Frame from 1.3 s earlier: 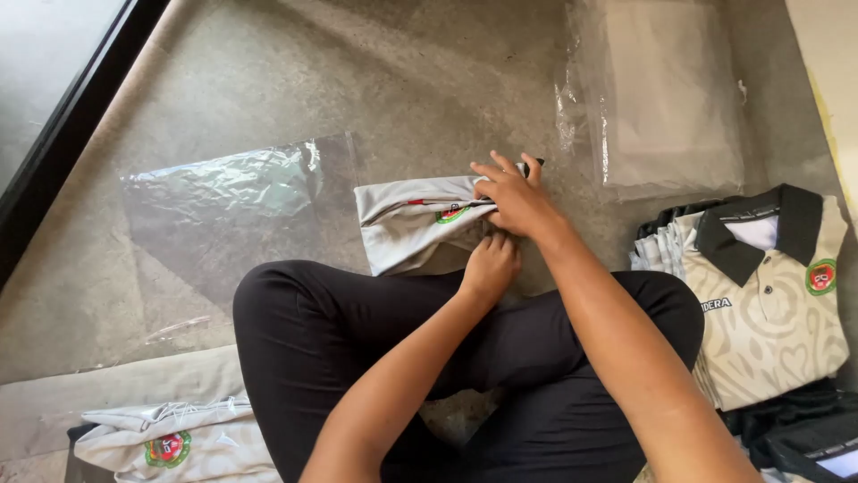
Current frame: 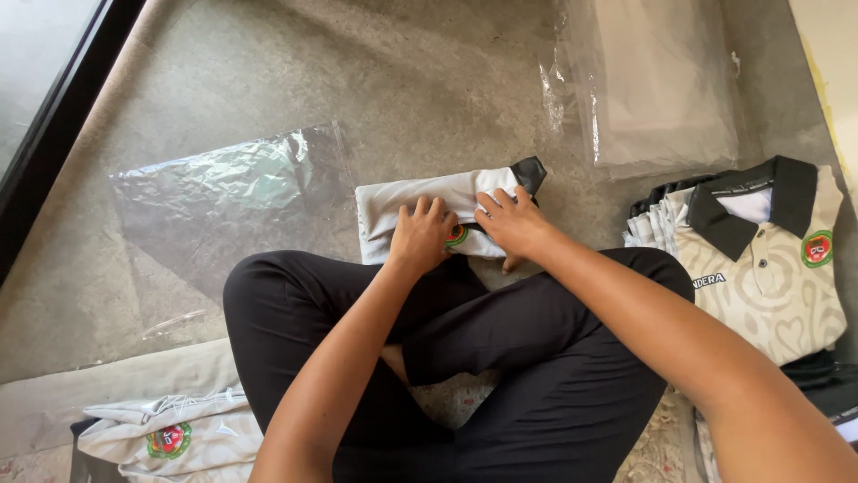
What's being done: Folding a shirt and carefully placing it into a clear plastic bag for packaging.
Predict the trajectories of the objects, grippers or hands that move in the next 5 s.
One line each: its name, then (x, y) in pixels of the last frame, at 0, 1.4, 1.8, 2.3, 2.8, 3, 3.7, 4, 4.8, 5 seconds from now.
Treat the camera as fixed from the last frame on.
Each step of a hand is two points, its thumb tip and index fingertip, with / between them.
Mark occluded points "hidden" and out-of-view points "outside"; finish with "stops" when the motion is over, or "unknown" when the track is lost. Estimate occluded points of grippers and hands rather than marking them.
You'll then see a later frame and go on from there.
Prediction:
light patterned polo shirt with black collar: (453, 212) (454, 188) (453, 172) (430, 157) (422, 154) (421, 129) (419, 105) (421, 95) (421, 118) (417, 121)
left hand: (441, 255)/(445, 221) (448, 203)/(437, 164) (408, 187)/(406, 166) (407, 193)/(386, 160) (352, 116)/(344, 110) (338, 62)/(330, 60) (467, 152)/(453, 130) (456, 152)/(448, 116) (470, 141)/(464, 141) (469, 113)/(460, 121)
right hand: (511, 273)/(482, 213) (505, 193)/(470, 157) (499, 176)/(472, 154) (457, 224)/(444, 148) (489, 139)/(480, 121) (491, 84)/(482, 76) (473, 28)/(474, 27) (484, 63)/(487, 63) (512, 184)/(526, 191) (472, 188)/(502, 162)

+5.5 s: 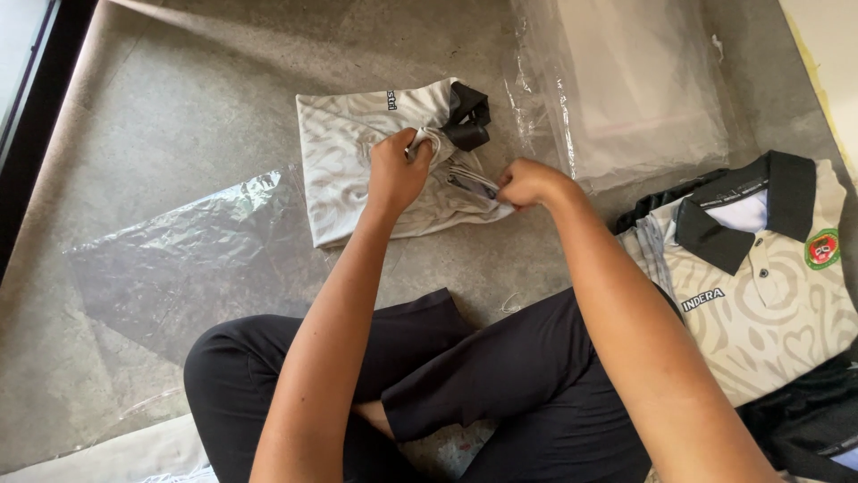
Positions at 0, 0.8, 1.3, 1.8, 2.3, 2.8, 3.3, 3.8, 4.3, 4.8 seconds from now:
light patterned polo shirt with black collar: (389, 164) (383, 165) (385, 163) (389, 161) (395, 154) (389, 156) (392, 160) (411, 152) (414, 183) (417, 221)
left hand: (420, 144)/(423, 154) (426, 146)/(426, 156) (429, 142)/(430, 149) (453, 208)/(450, 187) (434, 195)/(419, 185) (460, 133)/(467, 114) (370, 108)/(366, 82) (337, 102)/(328, 85) (328, 157)/(335, 132) (344, 232)/(351, 216)
right hand: (501, 200)/(506, 197) (464, 202)/(461, 215) (425, 212)/(437, 170) (495, 233)/(505, 221) (462, 139)/(451, 100) (465, 143)/(445, 109) (448, 133)/(452, 121) (460, 100)/(470, 75) (486, 151)/(484, 143) (486, 232)/(473, 215)

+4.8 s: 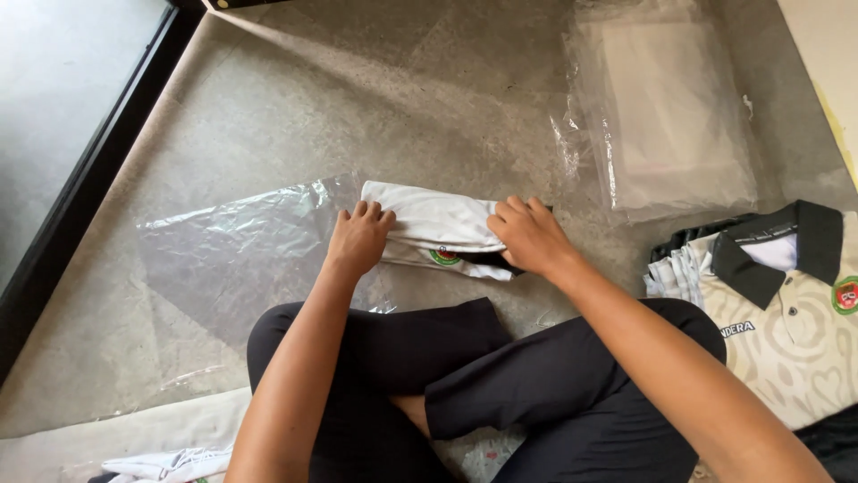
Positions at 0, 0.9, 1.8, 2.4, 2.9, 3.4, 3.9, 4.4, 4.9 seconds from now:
light patterned polo shirt with black collar: (445, 231) (437, 247) (436, 252) (449, 239) (456, 236) (464, 232) stops
left hand: (375, 237)/(383, 222) (391, 261)/(385, 228) (401, 233)/(390, 204) (389, 259)/(395, 239) (384, 263)/(394, 255) (379, 251)/(387, 233) (393, 227)/(381, 225) (396, 237)/(374, 214) (398, 221)/(399, 213)
right hand: (510, 246)/(500, 229) (482, 305)/(472, 288) (464, 318)/(479, 286) (472, 280)/(495, 267) (487, 275)/(500, 263) (497, 274)/(510, 260) (502, 277)/(509, 264) stops

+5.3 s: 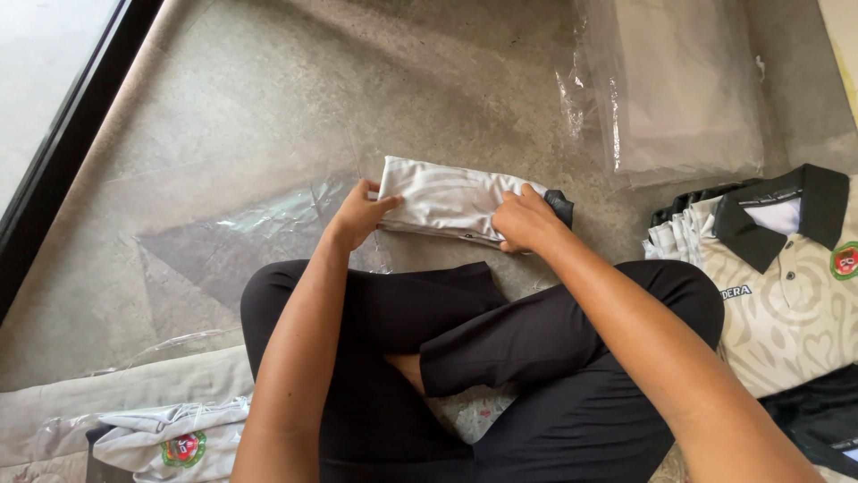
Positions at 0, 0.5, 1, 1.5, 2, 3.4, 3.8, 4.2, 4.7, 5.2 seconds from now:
light patterned polo shirt with black collar: (469, 203) (469, 202) (471, 204) (468, 201) (469, 200) (449, 178) stops
left hand: (400, 199)/(384, 190) (415, 220)/(381, 179) (436, 239)/(447, 189) (407, 237)/(362, 170) (426, 234)/(437, 216) (414, 179)/(408, 176) (407, 176)/(406, 172) (409, 201)/(396, 169) (368, 165)/(374, 146) (357, 159)/(353, 138)
right hand: (508, 248)/(508, 233) (502, 260)/(511, 234) (489, 220)/(519, 218) (479, 253)/(468, 192) (482, 253)/(471, 194) (491, 185)/(462, 155) (479, 187)/(448, 188) (479, 189)/(468, 193) (488, 184)/(458, 183) (491, 183)/(452, 177)

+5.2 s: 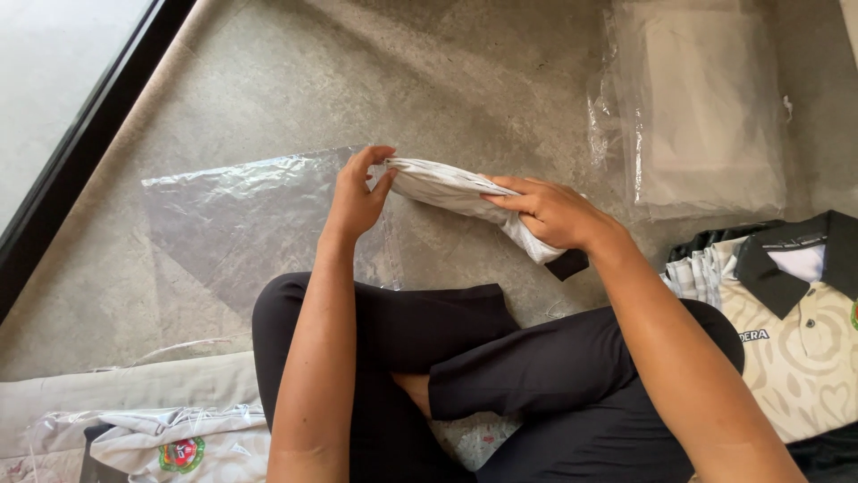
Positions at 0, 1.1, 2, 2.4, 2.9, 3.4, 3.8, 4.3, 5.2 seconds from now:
light patterned polo shirt with black collar: (480, 200) (483, 195) (470, 215) (486, 215) (495, 208) (488, 200) (486, 204) (479, 207) (454, 206)
clear plastic bag: (268, 233) (293, 226) (302, 219) (329, 212) (361, 138) (363, 165) (350, 173) (342, 179) (320, 182)
left hand: (394, 173)/(393, 152) (374, 187)/(370, 173) (377, 162)/(380, 164) (405, 158)/(409, 152) (456, 163)/(461, 163) (445, 149)/(444, 143) (429, 153)/(427, 147) (430, 171)/(432, 159) (466, 203)/(470, 176)
right hand: (528, 209)/(489, 199) (531, 213)/(493, 198) (514, 225)/(480, 215) (519, 228)/(485, 215) (526, 220)/(491, 204) (521, 217)/(488, 202) (521, 216)/(490, 207) (512, 215)/(479, 206) (507, 222)/(472, 216)

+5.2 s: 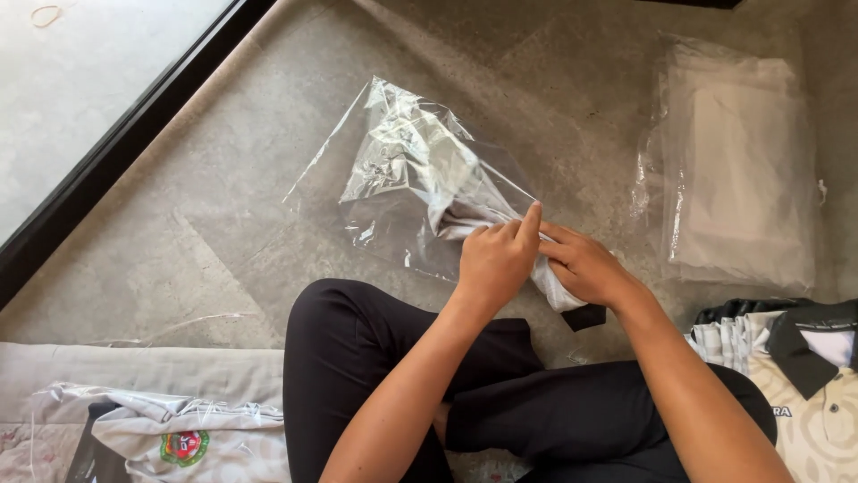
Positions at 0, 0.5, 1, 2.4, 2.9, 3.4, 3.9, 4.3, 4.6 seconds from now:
light patterned polo shirt with black collar: (504, 231) (499, 242) (506, 230) (484, 238) (474, 250) (488, 229) (478, 240) stops
clear plastic bag: (413, 185) (423, 193) (443, 206) (450, 226) (449, 224) (458, 204) (461, 210) (452, 224) (454, 223)
left hand: (524, 230)/(535, 205) (546, 245)/(561, 219) (543, 239)/(541, 232) (584, 250)/(582, 251) (588, 269)/(586, 272) (579, 268)/(582, 258) (590, 270)/(592, 265) (579, 252)/(581, 244) (578, 252)/(580, 244)
right hand: (556, 255)/(522, 244) (542, 257)/(525, 252) (550, 256)/(558, 261) (516, 267)/(498, 238) (512, 276)/(486, 258) (521, 259)/(503, 247) (519, 263)/(501, 252) (505, 269)/(483, 240) (515, 269)/(495, 249)

